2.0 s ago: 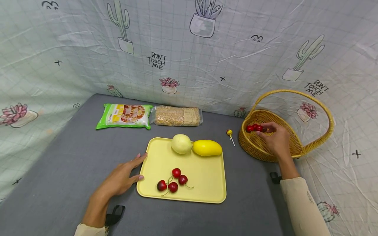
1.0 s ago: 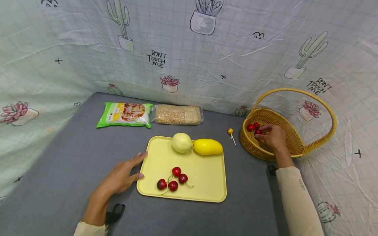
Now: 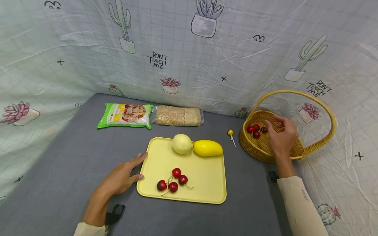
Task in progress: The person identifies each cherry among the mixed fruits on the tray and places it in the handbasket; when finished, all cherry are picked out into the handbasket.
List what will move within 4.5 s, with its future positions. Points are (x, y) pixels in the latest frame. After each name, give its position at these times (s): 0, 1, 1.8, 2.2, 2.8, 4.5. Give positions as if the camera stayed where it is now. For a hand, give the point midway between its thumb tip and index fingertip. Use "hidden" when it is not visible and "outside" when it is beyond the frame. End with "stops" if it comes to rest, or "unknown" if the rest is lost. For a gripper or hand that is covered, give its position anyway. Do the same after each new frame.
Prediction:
red cherry: (183, 180) (183, 180) (183, 180) (183, 180) (184, 182) (228, 143)
right hand: (270, 118) (221, 141) (191, 175) (182, 183) (182, 185) (228, 146)

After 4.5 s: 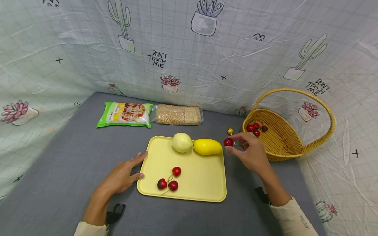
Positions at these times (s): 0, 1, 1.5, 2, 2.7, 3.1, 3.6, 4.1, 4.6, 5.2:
red cherry: (229, 142) (262, 128) (270, 127) (271, 130) (269, 132) stops
right hand: (228, 145) (259, 129) (269, 127) (270, 129) (267, 133) (267, 132) (275, 121) (267, 115) (248, 118) (221, 133)

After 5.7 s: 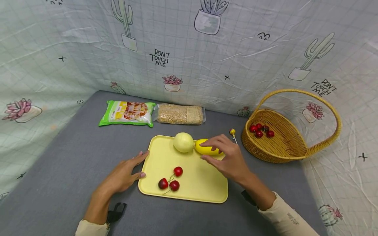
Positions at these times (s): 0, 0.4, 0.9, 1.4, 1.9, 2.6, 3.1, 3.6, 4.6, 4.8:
bright red cherry: (178, 171) (178, 171) (178, 171) (181, 173) (188, 169) (197, 156) (213, 142) (229, 135) (260, 128) (263, 129)
right hand: (200, 153) (186, 165) (176, 174) (179, 176) (184, 173) (194, 158) (210, 145) (227, 136) (259, 127) (262, 127)

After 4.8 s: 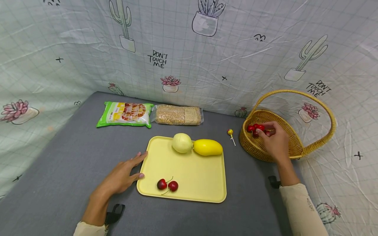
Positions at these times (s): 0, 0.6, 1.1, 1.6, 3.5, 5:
bright red cherry: (260, 128) (266, 134) (263, 137) (262, 139) stops
right hand: (260, 127) (264, 134) (262, 138) (262, 137) (207, 155) (172, 193)

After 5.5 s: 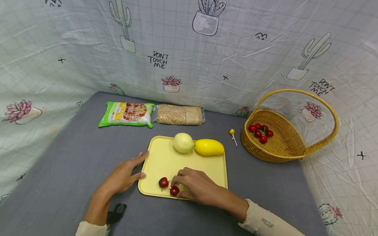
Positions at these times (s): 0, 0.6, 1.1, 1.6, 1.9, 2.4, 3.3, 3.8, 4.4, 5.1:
dark red cherry: (175, 191) (177, 181) (187, 167) (199, 156) (209, 149) (224, 140) (249, 133) (259, 132) (267, 129) (272, 129)
right hand: (173, 193) (176, 184) (184, 170) (196, 158) (206, 151) (222, 142) (247, 134) (256, 132) (265, 129) (270, 129)

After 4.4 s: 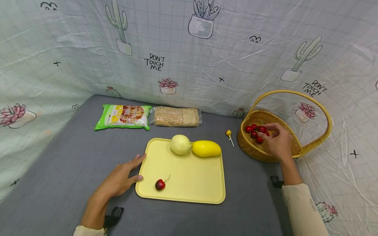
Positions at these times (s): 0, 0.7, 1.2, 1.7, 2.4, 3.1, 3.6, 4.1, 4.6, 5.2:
dark red cherry: (262, 129) (268, 129) (273, 132) (272, 134) stops
right hand: (261, 130) (266, 129) (272, 131) (271, 134) (271, 126) (260, 117) (239, 123) (220, 132) (200, 146) (178, 168)

